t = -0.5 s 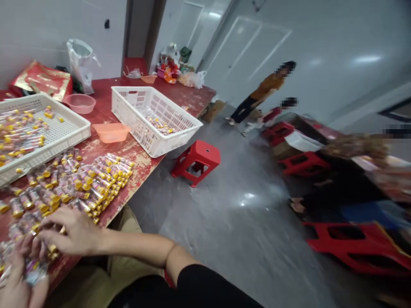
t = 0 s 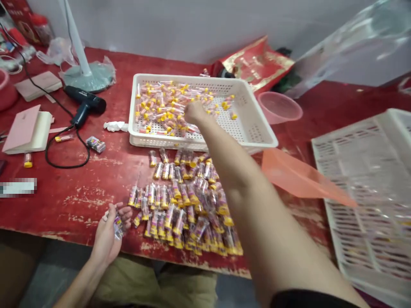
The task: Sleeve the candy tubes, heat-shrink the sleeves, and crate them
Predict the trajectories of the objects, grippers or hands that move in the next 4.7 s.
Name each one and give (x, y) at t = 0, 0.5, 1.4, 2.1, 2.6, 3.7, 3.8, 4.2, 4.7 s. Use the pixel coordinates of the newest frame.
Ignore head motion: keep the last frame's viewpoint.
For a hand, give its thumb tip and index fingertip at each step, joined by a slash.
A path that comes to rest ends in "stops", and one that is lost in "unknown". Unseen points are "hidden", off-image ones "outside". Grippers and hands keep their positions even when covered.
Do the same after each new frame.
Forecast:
yellow-capped candy tube: hidden (160, 216) outside outside outside outside outside outside outside
bunch of printed plastic sleeves: (118, 227) (138, 226) (189, 305) (194, 302) outside (167, 281) (165, 286) (168, 288) (165, 280)
left hand: (117, 203)/(120, 206) (132, 191)/(141, 197) (214, 288)/(183, 268) outside/(201, 267) outside/(204, 264) (180, 261)/(171, 253) (183, 266)/(174, 255) (195, 288)/(177, 260) (187, 267)/(174, 252)
right hand: (185, 117)/(184, 117) (146, 216)/(153, 209) outside outside outside outside outside outside outside

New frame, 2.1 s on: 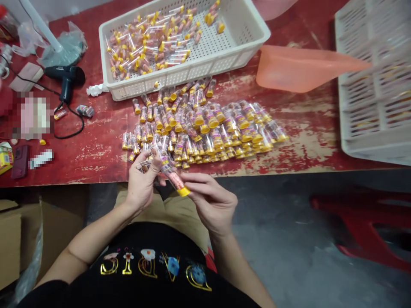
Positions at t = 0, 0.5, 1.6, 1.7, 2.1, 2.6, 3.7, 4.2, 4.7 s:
yellow-capped candy tube: (175, 180) (175, 171) (186, 182) (181, 181) (184, 179) (178, 183) (170, 176) (168, 174) (185, 124)
bunch of printed plastic sleeves: (149, 164) (156, 174) (140, 168) (138, 171) (138, 169) (142, 172) (150, 177) (148, 175) (147, 172)
left hand: (165, 156)/(161, 152) (174, 166)/(166, 153) (143, 151)/(142, 153) (145, 152)/(144, 154) (152, 160)/(147, 156) (152, 157)/(150, 158) (172, 172)/(164, 158) (171, 171)/(162, 156) (148, 152)/(150, 149)
right hand: (186, 188)/(186, 182) (183, 182)/(184, 171) (196, 185)/(197, 177) (192, 186)/(192, 178) (192, 183)/(192, 176) (190, 190)/(190, 181) (178, 182)/(180, 178) (177, 180)/(178, 178) (192, 136)/(191, 131)

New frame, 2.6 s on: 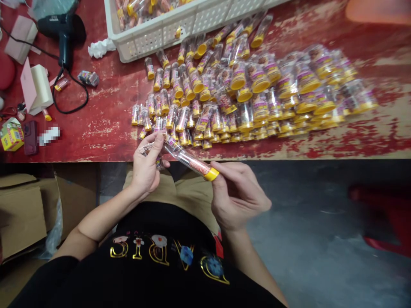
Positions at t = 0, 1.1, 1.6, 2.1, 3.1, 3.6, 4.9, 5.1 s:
yellow-capped candy tube: (196, 165) (187, 157) (184, 155) (216, 84) hidden hidden hidden hidden
yellow-capped candy tube: hidden hidden hidden hidden hidden (173, 121) (210, 168) (201, 166)
bunch of printed plastic sleeves: (152, 151) (162, 158) (159, 156) (157, 152) (120, 129) (139, 135) (161, 158) (161, 158)
left hand: (165, 132)/(162, 135) (192, 152)/(181, 134) (190, 151)/(178, 132) (160, 127)/(161, 123) (121, 110)/(125, 113) (152, 123)/(153, 127) (172, 128)/(170, 131) (172, 128)/(172, 136)
right hand: (211, 174)/(214, 164) (197, 165)/(201, 160) (196, 162)/(198, 159) (223, 103)/(224, 95) unknown

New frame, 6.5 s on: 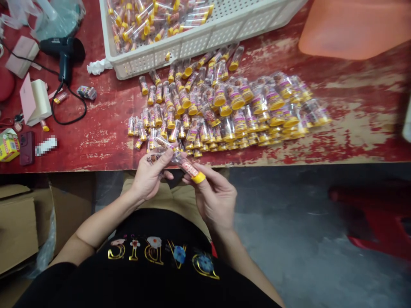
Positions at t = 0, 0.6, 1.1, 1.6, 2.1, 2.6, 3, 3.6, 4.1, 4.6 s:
yellow-capped candy tube: (191, 169) (192, 170) (192, 170) (190, 170) (189, 171) (199, 176) (190, 177) (191, 176) (194, 174) (196, 178)
bunch of printed plastic sleeves: (156, 158) (157, 163) (156, 163) (155, 163) (156, 165) (157, 169) (156, 170) (157, 170) (158, 165) (156, 163)
left hand: (178, 150)/(177, 146) (165, 141)/(168, 142) (168, 142)/(164, 143) (163, 142)/(160, 143) (171, 145)/(165, 149) (167, 145)/(168, 149) (167, 145)/(167, 147) (171, 149)/(170, 153) (177, 150)/(173, 158) (177, 153)/(171, 164)
right hand: (194, 177)/(195, 165) (198, 178)/(199, 168) (197, 178)/(199, 170) (195, 178)/(196, 169) (196, 181)/(196, 170) (205, 181)/(202, 172) (197, 181)/(197, 173) (197, 182)/(195, 173) (199, 181)/(197, 171) (202, 182)/(200, 173)

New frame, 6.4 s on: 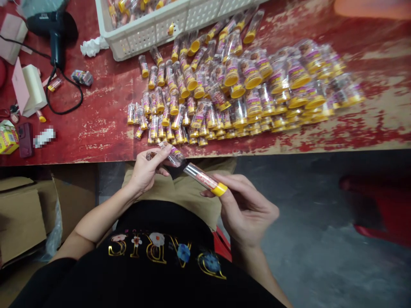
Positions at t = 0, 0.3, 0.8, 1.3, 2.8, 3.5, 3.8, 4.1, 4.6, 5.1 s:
yellow-capped candy tube: (205, 180) (202, 178) (195, 177) (193, 167) (202, 169) (194, 166) (193, 166) (191, 167) (178, 88) hidden
bunch of printed plastic sleeves: (153, 156) (154, 157) (157, 161) (161, 161) (159, 160) (165, 161) (167, 168) (166, 171) (149, 158) (121, 148)
left hand: (176, 148)/(173, 159) (177, 151)/(175, 160) (180, 154)/(179, 165) (184, 154)/(178, 166) (175, 143)/(173, 152) (194, 164)/(183, 150) (198, 174)/(182, 143) (197, 177)/(177, 142) (151, 138)/(151, 130) (117, 131)/(122, 124)
right hand: (215, 187)/(213, 177) (213, 188)/(211, 177) (204, 187)/(205, 178) (197, 169)/(194, 163) (214, 175)/(211, 165) (199, 182)/(204, 166) (199, 177)/(202, 170) (198, 175)/(201, 172) (187, 98)/(182, 95) (148, 8)/(145, 8)

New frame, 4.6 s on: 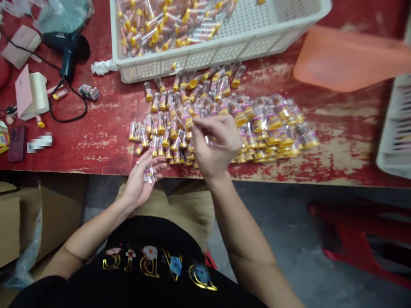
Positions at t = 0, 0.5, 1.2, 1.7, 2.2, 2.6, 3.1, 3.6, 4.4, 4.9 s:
yellow-capped candy tube: hidden hidden (137, 138) (175, 165) (183, 167) (169, 175) (168, 169) (167, 156) (214, 106) hidden
bunch of printed plastic sleeves: (150, 175) (123, 162) (122, 142) (139, 157) (149, 158) (155, 156) (164, 164) (165, 154) hidden hidden
shallow white perforated tray: (215, 30) (215, 30) (215, 30) (215, 30) (215, 30) (215, 30) (215, 30) (215, 30) (215, 30) outside
left hand: (155, 157)/(154, 148) (122, 146)/(126, 140) (113, 121)/(122, 113) (140, 147)/(139, 151) (156, 157)/(156, 159) (164, 166)/(165, 163) (173, 176)/(159, 146) (165, 161)/(158, 143) (144, 82)/(145, 68) (155, 54)/(161, 53)
right hand: (191, 128)/(187, 124) (160, 48)/(158, 47) (128, 136)/(136, 144) (178, 158)/(171, 149) (188, 172)/(192, 163) (181, 185)/(180, 171) (179, 177)/(177, 175) (178, 162)/(175, 159) (211, 129)/(206, 115) (229, 146)/(233, 127)

